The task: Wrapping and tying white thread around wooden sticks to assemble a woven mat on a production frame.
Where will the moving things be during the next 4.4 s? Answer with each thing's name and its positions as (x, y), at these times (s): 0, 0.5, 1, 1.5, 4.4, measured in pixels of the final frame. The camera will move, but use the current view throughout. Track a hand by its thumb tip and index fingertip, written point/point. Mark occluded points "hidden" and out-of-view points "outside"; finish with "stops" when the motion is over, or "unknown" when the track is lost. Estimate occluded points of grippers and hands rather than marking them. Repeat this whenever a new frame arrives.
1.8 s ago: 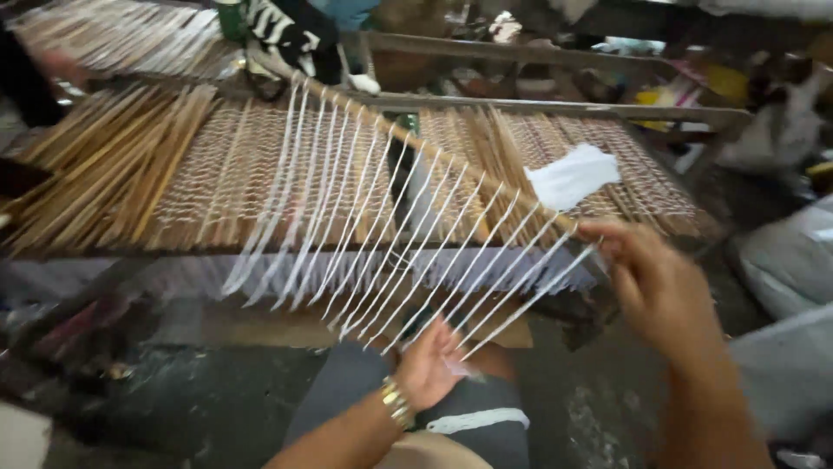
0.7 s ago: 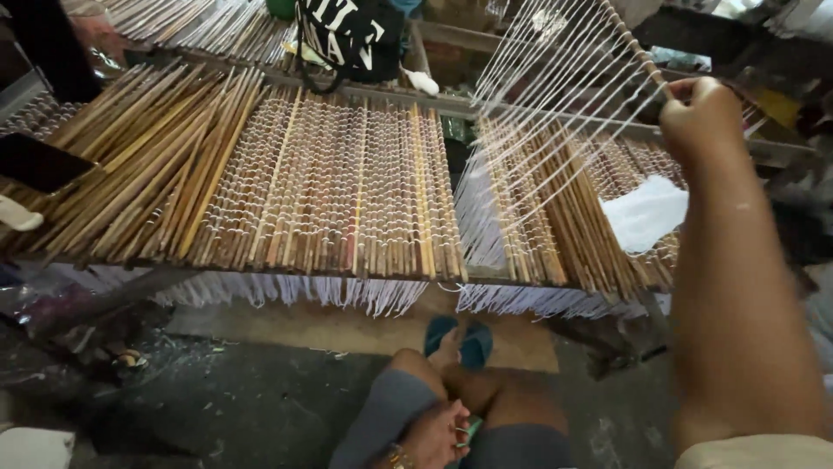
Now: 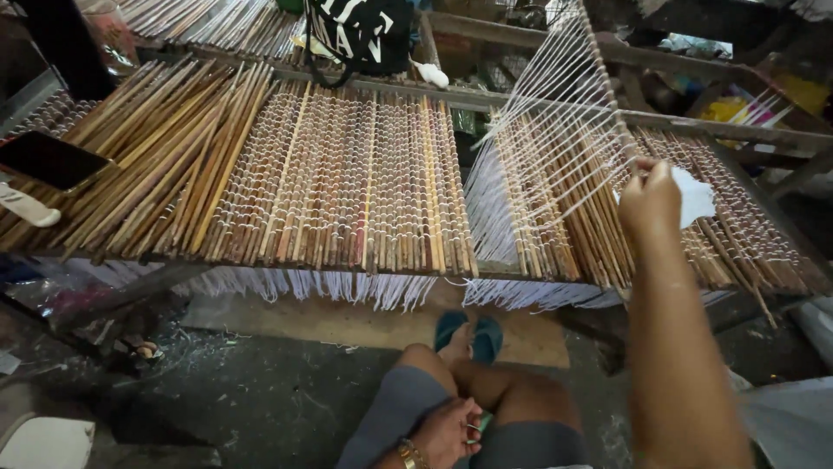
wooden stick with white threads: (604, 72) (615, 77) (576, 112) (478, 170) (471, 214)
left hand: (471, 396)/(478, 411) (471, 397)/(476, 412) (469, 398)/(475, 412) (470, 395)/(474, 411) outside
right hand: (633, 190)/(631, 173) (637, 176)/(635, 159) (593, 215)/(593, 199) (507, 251)/(504, 234) (825, 385)/(820, 360)

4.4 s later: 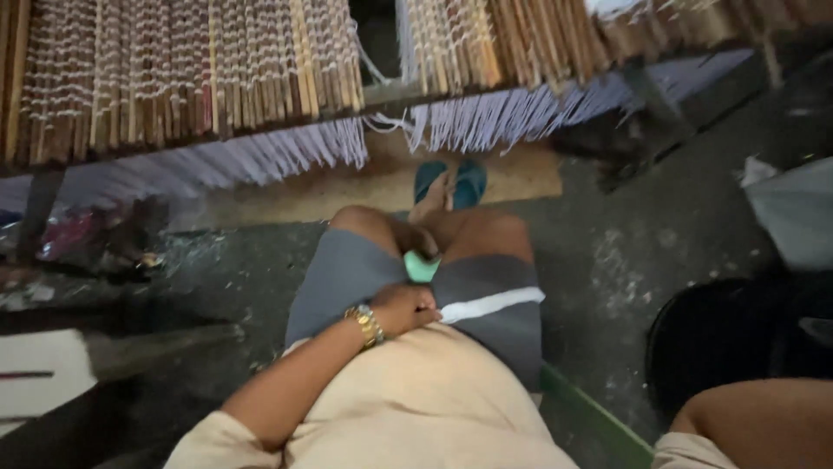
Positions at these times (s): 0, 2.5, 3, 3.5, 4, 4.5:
wooden stick with white threads: hidden (353, 211) (393, 203) (428, 195) (390, 214) (389, 230)
bundle of white threads: (489, 305) hidden hidden (365, 275) (332, 296) (332, 314)
left hand: (440, 315)/(434, 312) (195, 188)/(192, 172) unknown

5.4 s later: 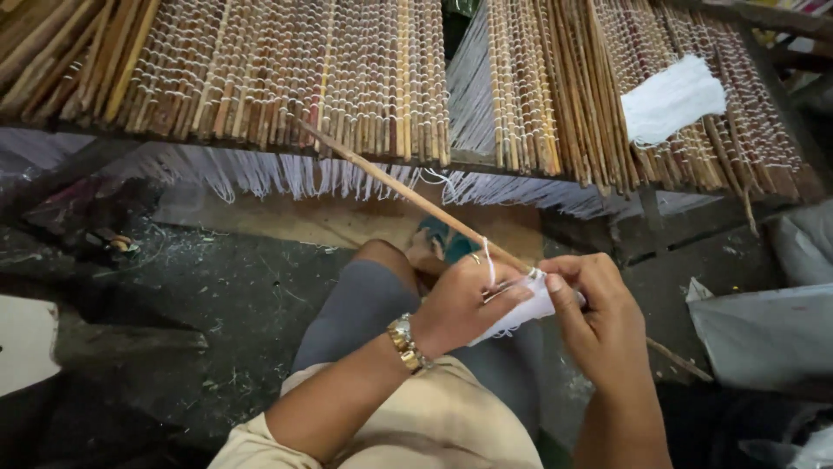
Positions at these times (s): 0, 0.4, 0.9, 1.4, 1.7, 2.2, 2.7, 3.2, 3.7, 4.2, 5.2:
wooden stick with white threads: (505, 257) (499, 251) (500, 256) (511, 253) (512, 254) (527, 253) (521, 250) (549, 241) (624, 171) (492, 236) (488, 230)
bundle of white threads: (527, 305) (527, 295) (517, 305) (513, 301) (519, 299) (520, 302) (509, 296) (542, 292) (579, 282) (526, 295) (545, 302)
left hand: (522, 282)/(525, 270) (520, 288)/(507, 278) (511, 276)/(519, 287) (480, 250)/(497, 257) (499, 258)/(509, 262) (480, 242)/(472, 242) (425, 191)/(430, 217) (393, 178)/(403, 193) (371, 250)/(382, 254) (496, 232)/(512, 232) (533, 282)/(541, 284)
right hand: (553, 282)/(545, 278) (553, 274)/(540, 272) (537, 278)/(548, 283) (546, 276)/(555, 281) (555, 281)/(550, 262) (582, 283)/(558, 268) (545, 266)/(541, 256) (583, 258)/(585, 249) (666, 207)/(666, 204) (574, 285)/(577, 291) (555, 286)/(570, 286)

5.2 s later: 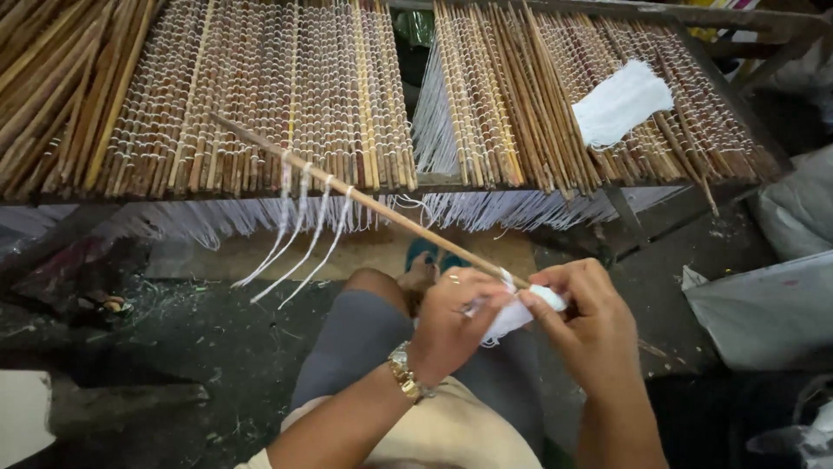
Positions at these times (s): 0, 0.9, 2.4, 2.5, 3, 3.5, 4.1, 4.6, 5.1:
wooden stick with white threads: (456, 250) (444, 237) (478, 251) (481, 249) (555, 202) (456, 243) (420, 225) (401, 221) (405, 215)
bundle of white threads: (518, 313) (523, 308) (502, 326) (508, 329) (573, 296) (513, 326) (511, 322) (519, 309) (510, 317)
left hand: (502, 294)/(512, 295) (524, 308)/(514, 298) (391, 219)/(399, 232) (387, 216)/(394, 227) (349, 287)/(365, 296) (472, 251)/(492, 249) (487, 272)/(495, 275) (522, 310)/(504, 299) (493, 278)/(489, 284)
right hand: (526, 296)/(540, 294) (556, 283)/(538, 282) (546, 289)/(545, 283) (551, 286)/(551, 280) (619, 247)/(623, 235) (562, 298)/(558, 286) (548, 292)/(548, 289) (545, 285)/(545, 294) (541, 286)/(546, 292)

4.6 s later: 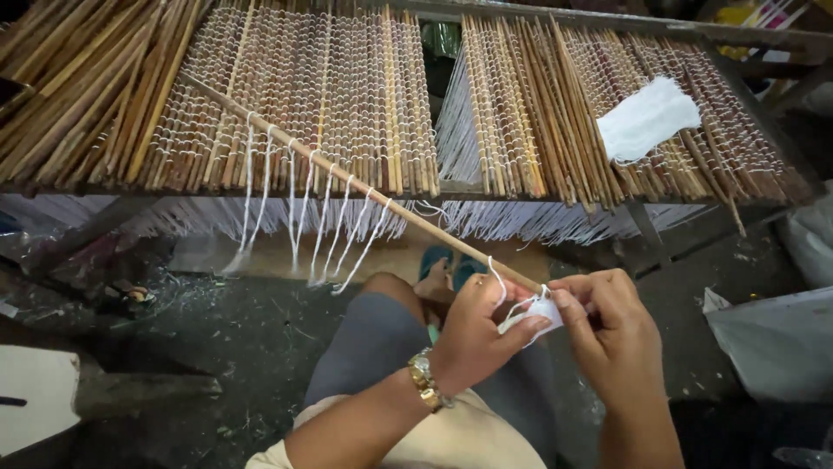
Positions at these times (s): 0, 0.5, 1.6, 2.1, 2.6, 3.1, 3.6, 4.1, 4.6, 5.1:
wooden stick with white threads: (423, 224) (427, 219) (455, 224) (446, 217) (431, 219) (465, 223) (500, 204) (407, 216) (391, 200) (390, 192)
bundle of white threads: (536, 317) (526, 325) (535, 331) (540, 335) (528, 332) (546, 320) (579, 306) (533, 333) (553, 317) (544, 330)
left hand: (540, 318)/(521, 307) (512, 284)/(507, 290) (482, 267)/(493, 264) (474, 251)/(478, 260) (460, 247)/(466, 271) (411, 223)/(428, 248) (481, 302)/(483, 310) (545, 303)/(547, 295) (547, 313)/(542, 312) (545, 310)/(540, 310)
right hand: (564, 295)/(564, 303) (560, 295)/(565, 302) (619, 308)/(585, 288) (579, 298)/(575, 293) (555, 295)/(558, 293) (576, 281)/(580, 274) (624, 272)/(616, 253) (587, 299)/(573, 285) (569, 299)/(565, 300) (589, 291)/(568, 299)

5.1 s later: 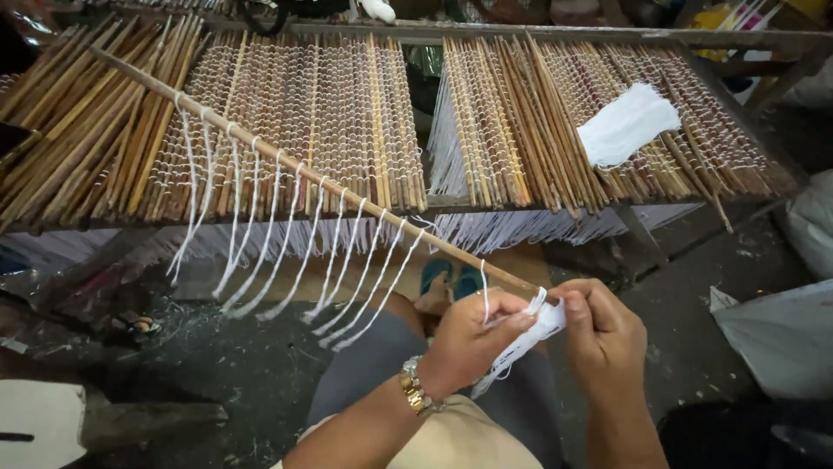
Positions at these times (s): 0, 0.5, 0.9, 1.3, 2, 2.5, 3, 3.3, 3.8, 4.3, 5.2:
wooden stick with white threads: (371, 210) (374, 212) (380, 215) (373, 201) (450, 166) (386, 203) (377, 195) (379, 198) (375, 194) (345, 213) (244, 235)
bundle of white threads: (528, 335) (531, 327) (533, 337) (519, 320) (551, 302) (526, 307) (511, 326) (513, 325) (521, 327) (510, 331) (544, 370)
left hand: (527, 315)/(524, 315) (520, 299)/(527, 312) (468, 277)/(480, 277) (454, 261)/(457, 284) (382, 302)/(391, 318) (518, 292)/(523, 291) (499, 278)/(511, 287) (493, 277)/(509, 283) (520, 298)/(525, 296) (495, 285)/(511, 282) (398, 270)/(417, 267)
right hand: (568, 293)/(550, 303) (545, 301)/(555, 307) (561, 300)/(557, 289) (541, 300)/(528, 281) (604, 246)/(600, 243) (555, 291)/(548, 277) (556, 294)/(550, 284) (555, 295)/(548, 284) (556, 298)/(551, 285) (532, 310)/(529, 299) (475, 362)/(467, 358)

